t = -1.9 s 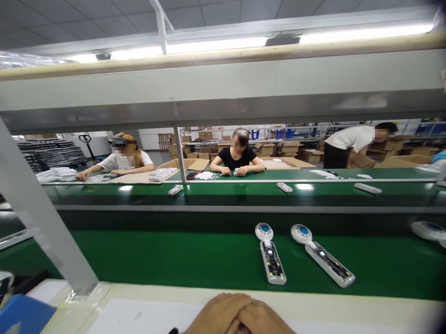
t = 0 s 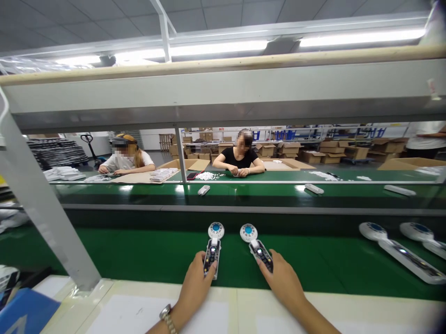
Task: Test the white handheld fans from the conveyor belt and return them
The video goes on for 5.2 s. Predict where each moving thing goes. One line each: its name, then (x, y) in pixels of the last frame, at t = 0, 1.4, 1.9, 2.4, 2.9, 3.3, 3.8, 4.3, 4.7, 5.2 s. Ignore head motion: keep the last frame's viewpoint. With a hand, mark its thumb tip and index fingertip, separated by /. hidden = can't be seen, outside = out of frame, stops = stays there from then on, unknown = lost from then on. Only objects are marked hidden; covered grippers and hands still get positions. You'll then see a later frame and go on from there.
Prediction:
white handheld fan: (213, 250) (226, 276) (227, 277) (227, 277) (228, 279) (229, 281) (231, 280) (223, 303) (194, 261) (179, 245)
white handheld fan: (258, 249) (260, 280) (259, 281) (258, 280) (260, 280) (260, 280) (261, 282) (278, 311) (348, 270) (336, 257)
left hand: (214, 261)/(210, 258) (232, 275)/(228, 256) (235, 273)/(229, 256) (234, 276)/(229, 256) (237, 280)/(230, 257) (237, 282)/(231, 257) (236, 283)/(231, 257) (222, 254)/(232, 272) (195, 236)/(198, 243) (204, 238)/(199, 231)
right hand: (263, 259)/(267, 252) (259, 271)/(254, 266) (258, 272)/(254, 265) (257, 272)/(257, 258) (258, 276)/(259, 257) (258, 278)/(259, 256) (258, 278)/(259, 256) (272, 263)/(261, 281) (363, 245)/(338, 250) (327, 241)/(337, 233)

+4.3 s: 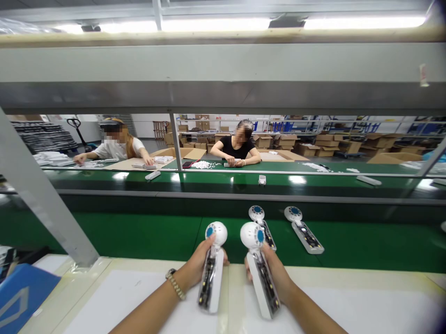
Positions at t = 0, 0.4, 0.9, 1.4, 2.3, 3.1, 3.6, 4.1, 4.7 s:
white handheld fan: (213, 266) (189, 238) (173, 223) (20, 222) stops
white handheld fan: (260, 269) (326, 245) (318, 235) (253, 224) stops
white handheld fan: (263, 225) (263, 225) (263, 225) (234, 235) (214, 252) (220, 255) stops
white handheld fan: (304, 230) (304, 230) (304, 230) (258, 237) (240, 253) (244, 254) stops
left hand: (215, 234)/(224, 250) (190, 219)/(192, 226) (198, 221)/(193, 215) (240, 230)/(234, 229) (229, 262)/(228, 246) (231, 263)/(228, 247) (232, 270)/(229, 246) stops
right hand: (261, 242)/(250, 257) (342, 226)/(320, 231) (312, 224)/(322, 217) (249, 235)/(253, 236) (246, 256)/(245, 245) (246, 257)/(244, 244) (246, 263)/(243, 244) stops

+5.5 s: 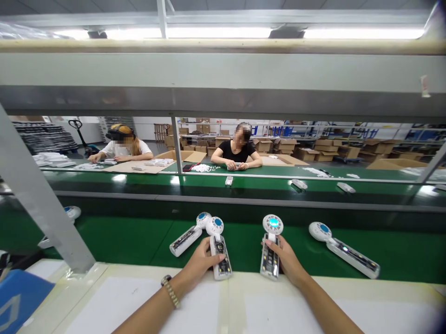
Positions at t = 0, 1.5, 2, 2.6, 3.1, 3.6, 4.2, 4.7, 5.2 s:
white handheld fan: (219, 249) (114, 222) stops
white handheld fan: (272, 246) (236, 228) stops
white handheld fan: (344, 250) (231, 272) (236, 276) (234, 279) (232, 279) (234, 279) (236, 266) (216, 223) (216, 223)
left hand: (223, 253)/(218, 238) (223, 260)/(226, 236) (223, 262)/(231, 241) (222, 262)/(230, 240) (220, 264)/(230, 240) (218, 265)/(230, 241) (220, 262)/(222, 234) (221, 261)/(227, 243) (225, 263)/(230, 260)
right hand: (268, 238)/(266, 235) (239, 266)/(233, 256) (236, 277)/(229, 265) (236, 283)/(229, 267) (236, 293)/(229, 267) (236, 292)/(227, 268) (240, 279)/(234, 257) (251, 248)/(253, 240) (252, 248)/(246, 255)

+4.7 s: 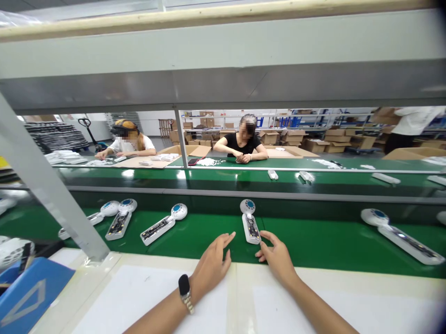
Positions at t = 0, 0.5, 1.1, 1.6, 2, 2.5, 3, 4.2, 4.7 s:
white handheld fan: (401, 237) (401, 237) (363, 231) (309, 226) (234, 266) (228, 268) (228, 269) (231, 269) (232, 269)
left hand: (228, 253)/(234, 235) (232, 255)/(238, 252) (233, 257)/(238, 258) (235, 258)/(241, 254) (221, 250)/(226, 227) (219, 258)/(231, 230) (226, 256)/(232, 230) (221, 257)/(233, 229) (222, 256)/(232, 229)
right hand: (258, 240)/(260, 232) (260, 240)/(253, 247) (362, 228)/(353, 231) (315, 226)/(313, 234) (231, 273)/(228, 260) (231, 267)/(229, 251) (231, 270)/(229, 251) (232, 279)/(230, 250) (232, 278)/(228, 251)

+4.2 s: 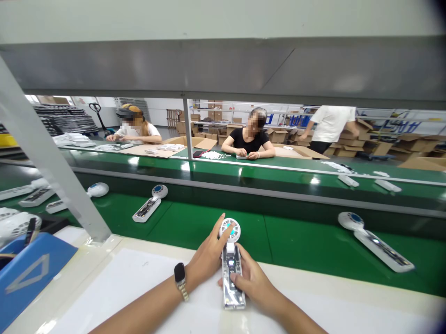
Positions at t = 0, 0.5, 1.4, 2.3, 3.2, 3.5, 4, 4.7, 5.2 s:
white handheld fan: (232, 264) (233, 264) (246, 246) (248, 246) (226, 222) (99, 200) stops
white handheld fan: (375, 241) (375, 241) (375, 241) (375, 241) (375, 241) (264, 225) (231, 265) (236, 267) (239, 267)
left hand: (220, 250)/(234, 224) (221, 249)/(234, 224) (224, 246)/(230, 221) (244, 282)/(247, 250) (228, 245)/(231, 234) (228, 244)/(232, 228) (221, 243)/(235, 227) (226, 244)/(232, 223) (227, 244)/(236, 226)
right hand: (231, 274)/(230, 244) (230, 273)/(228, 245) (246, 247)/(249, 230) (244, 249)/(247, 230) (270, 234)/(269, 247) (266, 234)/(269, 235) (236, 279)/(232, 256) (242, 268)/(233, 259) (243, 267)/(236, 255)

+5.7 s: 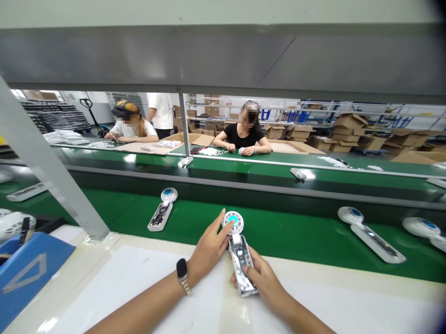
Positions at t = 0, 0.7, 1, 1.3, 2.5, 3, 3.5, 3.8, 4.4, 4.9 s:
white handheld fan: (240, 254) (241, 254) (240, 254) (240, 254) (208, 208) stops
white handheld fan: (371, 236) (371, 236) (371, 236) (371, 236) (287, 222) (236, 258) stops
right hand: (241, 260)/(236, 247) (241, 262)/(238, 247) (240, 261)/(237, 245) (241, 260)/(237, 245) (285, 230)/(290, 232) (240, 259)/(236, 252) (240, 258)/(234, 254) (241, 258)/(235, 251) (240, 261)/(235, 253) (239, 264)/(234, 257)

